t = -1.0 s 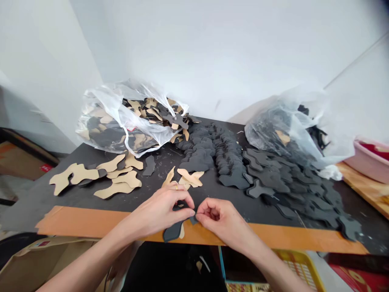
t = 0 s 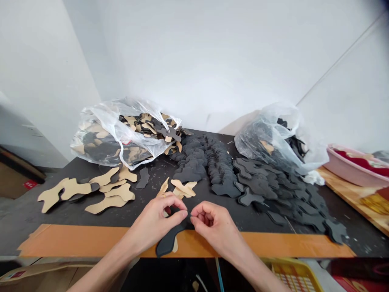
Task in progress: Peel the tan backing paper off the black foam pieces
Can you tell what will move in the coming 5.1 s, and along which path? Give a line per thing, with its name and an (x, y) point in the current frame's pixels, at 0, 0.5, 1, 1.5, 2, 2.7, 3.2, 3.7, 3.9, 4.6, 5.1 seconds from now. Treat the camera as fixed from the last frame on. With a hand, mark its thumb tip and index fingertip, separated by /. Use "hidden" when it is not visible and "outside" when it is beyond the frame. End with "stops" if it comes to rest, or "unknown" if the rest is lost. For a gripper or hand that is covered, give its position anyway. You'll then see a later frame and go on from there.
black Y-shaped foam piece: (170, 236) (169, 240) (170, 241) (169, 233) (173, 227) (173, 226) (174, 226) (169, 226) (169, 230) (168, 236) (171, 232)
small dark grey patch: (189, 216) (189, 224) (189, 223) (190, 212) (188, 215) (185, 217) (185, 219) (185, 220) (183, 224) (185, 215) (186, 223)
left hand: (184, 211)/(186, 213) (183, 220)/(185, 226) (182, 217)/(185, 224) (161, 190)/(163, 192) (171, 232)/(173, 201) (169, 232)/(172, 202) (169, 232)/(173, 203) (173, 220)/(173, 194) (175, 223)/(178, 194) (182, 212)/(178, 195) (182, 224)/(182, 196)
right hand: (194, 219)/(193, 223) (198, 226)/(194, 230) (197, 222)/(193, 227) (198, 214)/(196, 222) (189, 211)/(194, 215) (186, 214)/(189, 218) (186, 215)/(189, 218) (186, 217)/(190, 221) (185, 222)/(188, 226) (199, 226)/(188, 218) (199, 233)/(189, 228)

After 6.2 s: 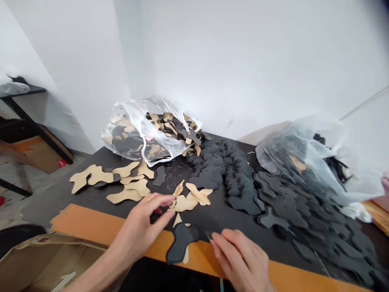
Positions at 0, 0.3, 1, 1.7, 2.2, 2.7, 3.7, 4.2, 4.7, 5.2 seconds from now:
black Y-shaped foam piece: (182, 241) (182, 241) (182, 241) (182, 241) (182, 241) (182, 241) (182, 241) (182, 241) (188, 236) (188, 234)
small dark grey patch: (209, 235) (209, 233) (206, 231) (203, 228) (204, 229) (205, 232) (202, 262) (201, 251) (203, 234) (200, 233)
left hand: (174, 212)/(176, 200) (164, 207)/(160, 208) (154, 219)/(148, 230) (148, 215)/(149, 218) (95, 210)/(71, 240) unknown
right hand: (221, 243)/(214, 239) (218, 237)/(214, 235) (215, 235)/(211, 233) (213, 231)/(209, 230) (214, 231)/(210, 232) (215, 235)/(212, 233) (207, 263)/(205, 273) (205, 246)/(207, 258) (208, 232)/(210, 239) (205, 231)/(205, 237)

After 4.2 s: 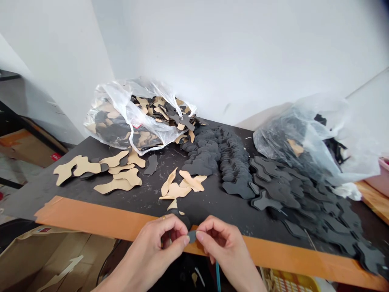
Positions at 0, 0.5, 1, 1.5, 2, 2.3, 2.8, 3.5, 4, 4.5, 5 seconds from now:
black Y-shaped foam piece: (181, 223) (182, 221) (182, 220) (182, 220) (183, 220) (184, 221) (185, 221) (187, 219) (176, 220) (176, 210) (173, 208)
small dark grey patch: (192, 236) (195, 219) (193, 218) (191, 219) (193, 219) (193, 219) (196, 215) (199, 218) (192, 216) (192, 207) (189, 205)
left hand: (185, 235)/(184, 245) (180, 230)/(189, 227) (178, 232)/(188, 227) (176, 232)/(188, 227) (174, 233)/(188, 218) (173, 233)/(188, 217) (175, 231)/(189, 219) (183, 219)/(191, 213) (183, 219)/(187, 206) (188, 207)/(187, 211) (184, 206)/(186, 210)
right hand: (196, 231)/(199, 242) (200, 217)/(202, 224) (198, 217)/(198, 222) (196, 217)/(197, 222) (197, 217)/(197, 223) (199, 217)/(199, 224) (204, 214)/(198, 218) (203, 222)/(198, 218) (196, 217)/(193, 222) (197, 211)/(194, 212) (196, 211)/(191, 216)

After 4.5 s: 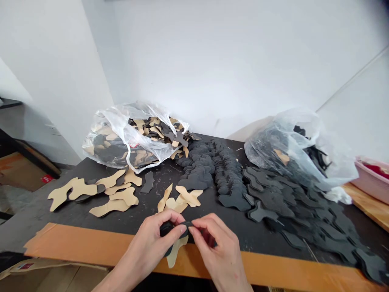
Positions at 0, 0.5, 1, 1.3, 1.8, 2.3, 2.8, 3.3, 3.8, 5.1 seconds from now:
small dark grey patch: (188, 225) (186, 222) (186, 223) (185, 223) (199, 224) (188, 220) (187, 217) (186, 223) (185, 227) (185, 228)
left hand: (185, 225)/(185, 229) (181, 224)/(183, 228) (179, 222)/(182, 220) (178, 221)/(179, 220) (174, 218)/(177, 221) (183, 217)/(183, 223) (181, 214)/(180, 222) (179, 223)/(180, 231) (179, 227)/(179, 232) (165, 247)/(177, 243)
right hand: (194, 228)/(191, 229) (193, 228)/(188, 234) (189, 223)/(190, 233) (189, 226)/(188, 236) (202, 226)/(202, 234) (193, 222)/(194, 229) (192, 221)/(190, 225) (191, 226)/(186, 224) (192, 228)/(186, 235) (187, 225)/(187, 230)

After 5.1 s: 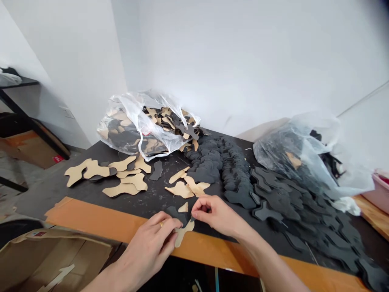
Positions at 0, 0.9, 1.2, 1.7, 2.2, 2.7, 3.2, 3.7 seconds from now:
left hand: (172, 231)/(183, 229) (172, 235)/(185, 230) (173, 235)/(189, 227) (175, 234)/(187, 231) (173, 235)/(188, 229) (174, 235)/(183, 234) (173, 233)/(181, 236) (175, 223)/(181, 223)
right hand: (194, 214)/(194, 219) (189, 212)/(187, 218) (189, 211)/(189, 219) (192, 213)/(189, 222) (194, 212)/(192, 216) (193, 214)/(190, 222) (194, 215)/(185, 220) (194, 218)/(188, 217)

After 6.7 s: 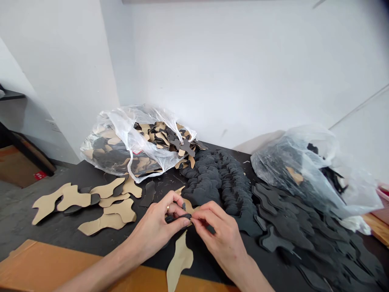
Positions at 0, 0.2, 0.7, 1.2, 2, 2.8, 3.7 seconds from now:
black Y-shaped foam piece: (177, 217) (177, 217) (178, 222) (176, 221) (175, 233) (178, 227) (178, 227)
left hand: (187, 219)/(181, 210) (185, 220)/(183, 212) (182, 220)/(185, 217) (181, 220)/(182, 214) (189, 215)/(180, 203) stops
right hand: (198, 217)/(193, 222) (197, 219)/(192, 224) (196, 222)/(193, 228) (193, 222)/(189, 229) (189, 208)/(191, 219) (196, 207)/(193, 218) (194, 213)/(192, 224)

